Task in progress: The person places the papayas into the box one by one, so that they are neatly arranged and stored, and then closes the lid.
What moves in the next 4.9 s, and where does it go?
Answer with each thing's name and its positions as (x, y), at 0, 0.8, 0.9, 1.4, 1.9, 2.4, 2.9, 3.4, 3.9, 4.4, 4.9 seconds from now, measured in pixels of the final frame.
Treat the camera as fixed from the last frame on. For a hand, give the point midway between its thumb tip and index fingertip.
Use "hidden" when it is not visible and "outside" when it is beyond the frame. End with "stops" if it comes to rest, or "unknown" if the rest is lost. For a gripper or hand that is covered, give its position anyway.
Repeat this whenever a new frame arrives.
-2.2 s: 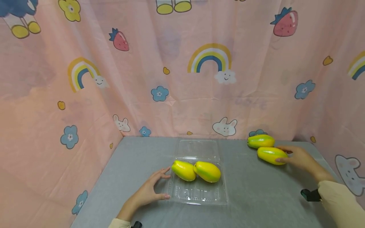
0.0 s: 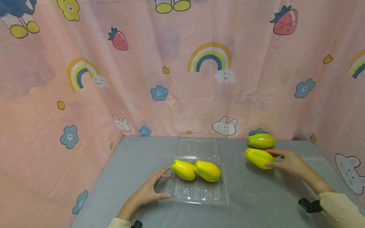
yellow papaya with a green stripe: (261, 158) (251, 160) (250, 160) (242, 162) (233, 165) (225, 168) (217, 173) (209, 177) (203, 181) (197, 183) (192, 184)
right hand: (269, 157) (260, 159) (259, 159) (252, 160) (243, 163) (235, 166) (225, 170) (218, 174) (212, 178) (207, 181) (200, 182)

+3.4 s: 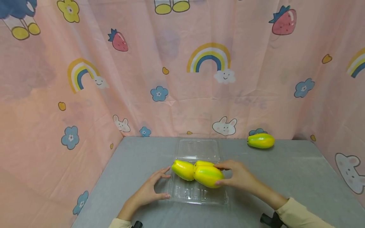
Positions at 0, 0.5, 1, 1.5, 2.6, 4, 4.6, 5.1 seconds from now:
yellow papaya with a green stripe: (209, 177) (203, 181) (197, 183) (192, 184) (185, 186) (182, 188) stops
right hand: (218, 173) (212, 178) (207, 181) (200, 182) (194, 184) stops

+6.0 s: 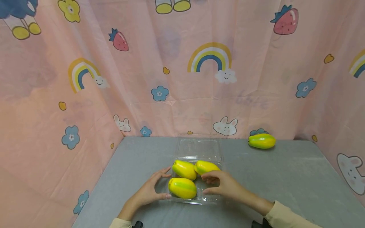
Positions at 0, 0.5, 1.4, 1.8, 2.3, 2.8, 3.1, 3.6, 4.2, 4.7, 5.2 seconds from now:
right hand: (207, 183) (223, 173) (247, 158) (254, 152) (260, 144) (264, 137) (267, 135) (270, 136) stops

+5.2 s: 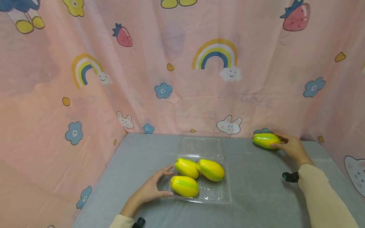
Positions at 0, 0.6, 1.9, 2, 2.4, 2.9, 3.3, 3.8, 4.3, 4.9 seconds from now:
green and yellow papaya: (267, 141) (267, 140) (262, 144) (261, 144) (258, 145) (253, 147) (247, 151) (240, 156) (235, 160) (228, 165)
right hand: (276, 137) (276, 138) (272, 141) (271, 141) (268, 142) (264, 144) (258, 148) (251, 154) (245, 157) (238, 164)

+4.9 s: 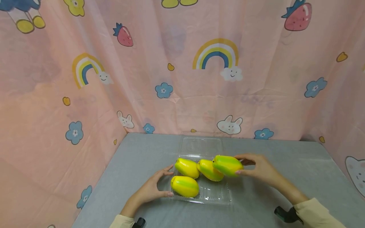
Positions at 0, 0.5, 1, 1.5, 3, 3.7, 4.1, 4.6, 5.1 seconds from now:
green and yellow papaya: (228, 165) (220, 172) (216, 176) (215, 177) (211, 187) stops
right hand: (238, 164) (230, 170) (226, 173) (225, 175) (220, 185) stops

